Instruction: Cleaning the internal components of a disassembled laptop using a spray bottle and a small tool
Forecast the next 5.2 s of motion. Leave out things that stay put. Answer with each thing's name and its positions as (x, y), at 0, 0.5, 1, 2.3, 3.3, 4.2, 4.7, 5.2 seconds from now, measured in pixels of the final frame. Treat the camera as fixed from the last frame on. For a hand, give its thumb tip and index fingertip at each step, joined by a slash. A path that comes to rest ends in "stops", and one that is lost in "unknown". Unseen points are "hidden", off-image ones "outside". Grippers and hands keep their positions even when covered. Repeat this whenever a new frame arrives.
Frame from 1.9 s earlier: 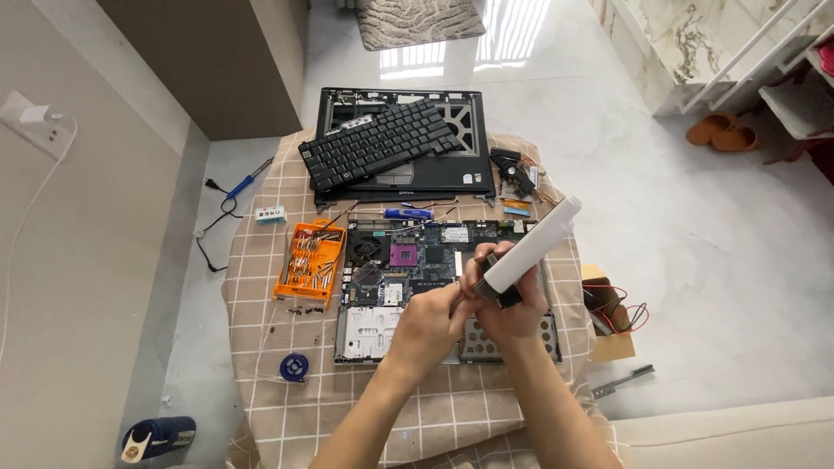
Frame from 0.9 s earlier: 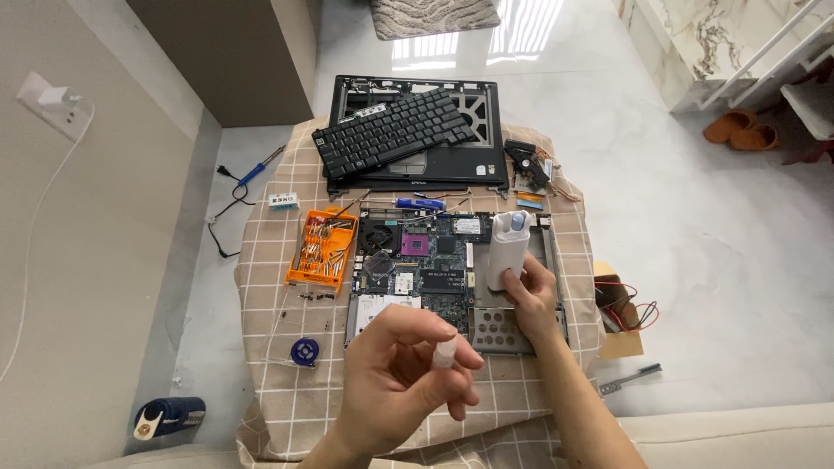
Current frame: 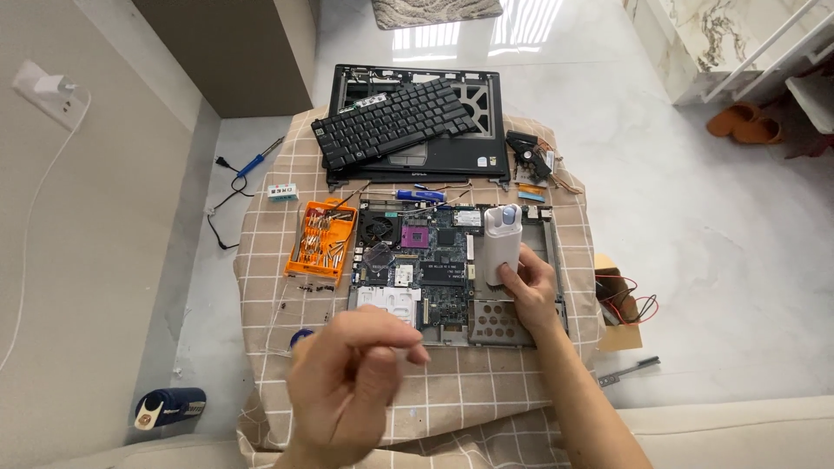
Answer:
white cleaning brush tool: (500, 245) (499, 246) (498, 246) (507, 249) (633, 243) (589, 245) (585, 264) (539, 286)
small clear spray bottle: hidden hidden hidden (398, 324) (497, 329) (464, 319) (438, 302) (497, 282)
dark RAM stick: hidden hidden hidden hidden (562, 264) (527, 263) (536, 277) hidden
left hand: (387, 349)/(410, 337) (344, 299)/(339, 299) (325, 285)/(325, 286) (417, 326)/(435, 317) (504, 347)/(505, 316) (471, 327)/(481, 297) (454, 303)/(459, 298) (472, 300)/(476, 274)
right hand: (503, 267)/(494, 257) (501, 268)/(492, 258) (500, 268)/(493, 261) (507, 270)/(502, 272) (626, 264)/(600, 257) (592, 260)/(553, 251) (589, 281)/(545, 287) (559, 305)/(515, 316)

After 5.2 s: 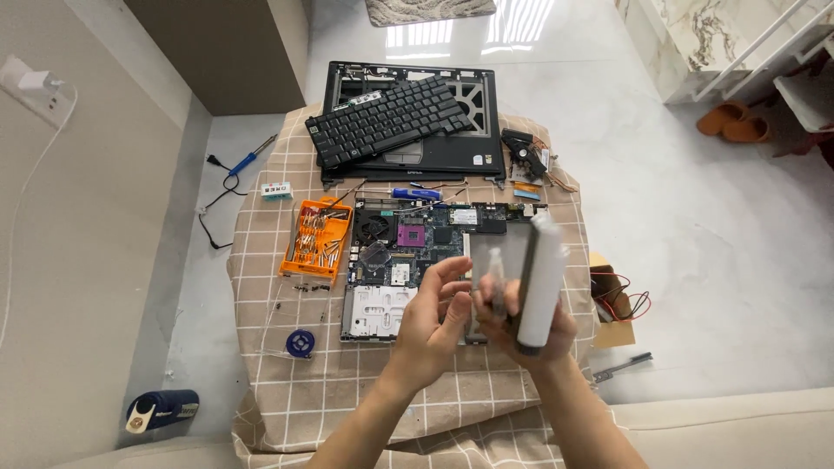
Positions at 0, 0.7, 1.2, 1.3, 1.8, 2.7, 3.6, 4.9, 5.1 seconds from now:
white cleaning brush tool: (538, 284) (567, 268) (513, 302) (503, 303) (529, 275) (397, 222) (413, 216) (374, 259) (396, 304)
small clear spray bottle: (496, 280) (521, 267) (472, 297) (471, 299) (486, 272) (456, 203) (514, 177) (497, 186) (499, 183)
left hand: (472, 299)/(474, 273) (448, 292)/(451, 279) (461, 280)/(458, 266) (464, 283)/(463, 268) (481, 291)/(466, 239) (412, 235)/(392, 219) (435, 226)/(424, 209) (401, 275)/(381, 273) (406, 311)/(393, 313)
right hand: (559, 303)/(514, 315) (585, 284)/(539, 296) (541, 320)/(499, 335) (534, 319)/(494, 334) (545, 288)/(496, 301) (455, 231)/(451, 214) (500, 194)/(501, 184) (489, 209)/(487, 197) (489, 209)/(485, 198)

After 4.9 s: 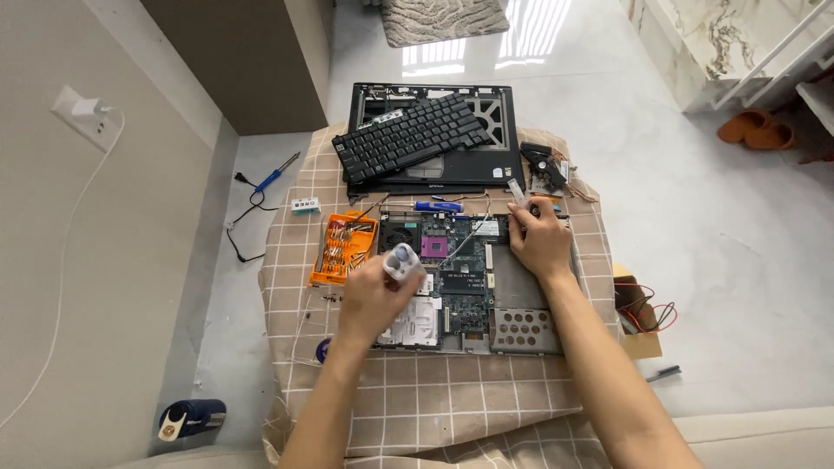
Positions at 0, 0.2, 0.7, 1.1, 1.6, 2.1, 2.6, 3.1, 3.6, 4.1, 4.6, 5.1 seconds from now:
white cleaning brush tool: (403, 267) (424, 310) (380, 307) (434, 306) (445, 297) (448, 306) (427, 307) (442, 306) (434, 295) (454, 268) (474, 284) (438, 249)
small clear spray bottle: (519, 197) (520, 195) (539, 190) (525, 229) (521, 230) (510, 248) (505, 268) (513, 260) stops
left hand: (428, 283)/(409, 281) (434, 317)/(420, 320) (391, 312)/(385, 314) (448, 317)/(430, 308) (458, 305)/(447, 292) (455, 316)/(446, 300) (433, 312)/(424, 298) (449, 313)/(440, 305) (444, 302)/(431, 290) (478, 293)/(473, 265) (483, 306)/(477, 295) (451, 278)/(435, 271)
right hand: (511, 219)/(509, 208) (512, 219)/(507, 209) (533, 217)/(532, 187) (541, 221)/(528, 220) (523, 230)/(519, 227) (516, 257)/(532, 265) (518, 253)/(523, 251) (540, 263)/(539, 241) (556, 263)/(553, 260) (552, 265)/(552, 262) (545, 276)/(538, 269) (535, 284)/(532, 269)

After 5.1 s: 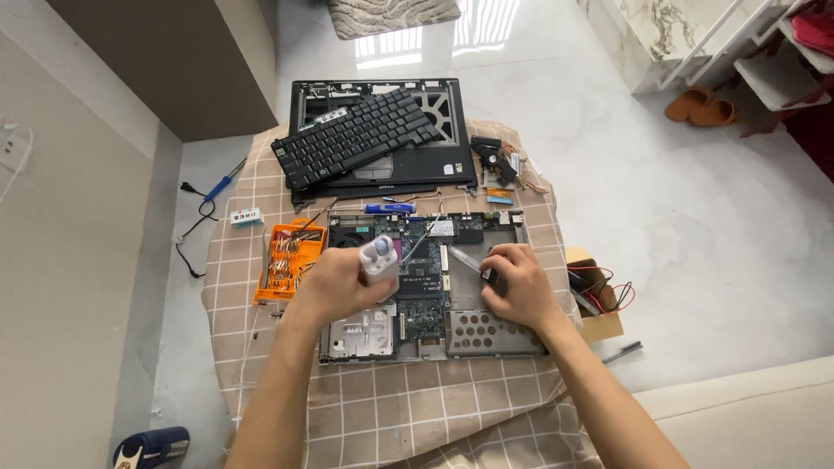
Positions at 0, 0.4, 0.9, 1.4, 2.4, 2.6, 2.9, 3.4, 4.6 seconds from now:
white cleaning brush tool: (379, 261) (400, 232) (372, 221) (336, 207) (352, 200) (351, 198) (364, 219) (347, 232) (435, 294)
left hand: (394, 290)/(378, 283) (411, 253)/(396, 239) (392, 237)/(373, 235) (354, 219)/(334, 217) (365, 214)/(350, 201) (366, 220)/(349, 208) (376, 239)/(362, 225) (364, 250)/(347, 242) (445, 325)/(431, 284)
right hand: (487, 285)/(483, 269) (472, 283)/(477, 259) (488, 262)/(492, 244) (487, 261)/(492, 244) (483, 266)/(489, 250) (475, 273)/(486, 254) (482, 273)/(485, 254) (472, 278)/(477, 261) (446, 288)/(451, 273)

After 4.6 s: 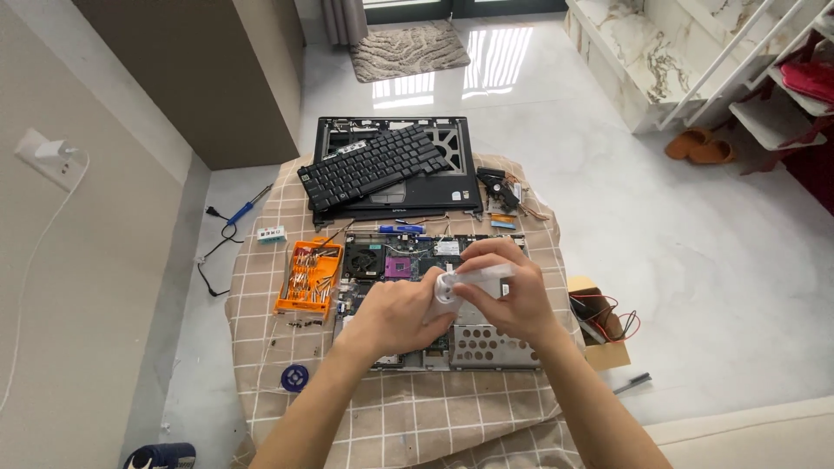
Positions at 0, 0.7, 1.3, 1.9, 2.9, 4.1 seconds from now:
white cleaning brush tool: (443, 297) (440, 353) (440, 324) (438, 314) (425, 319) (453, 356)
clear plastic cap: hidden hidden hidden (353, 290) (392, 285) (410, 342)
left hand: (452, 324)/(440, 288) (452, 369)/(426, 360) (437, 347)/(426, 320) (358, 298)/(352, 276) (397, 299)/(396, 265) (407, 362)/(429, 319)
right hand: (453, 287)/(458, 273) (427, 366)/(407, 327) (431, 362)/(426, 299) (439, 336)/(426, 295) (415, 342)/(411, 295) (458, 359)/(435, 362)

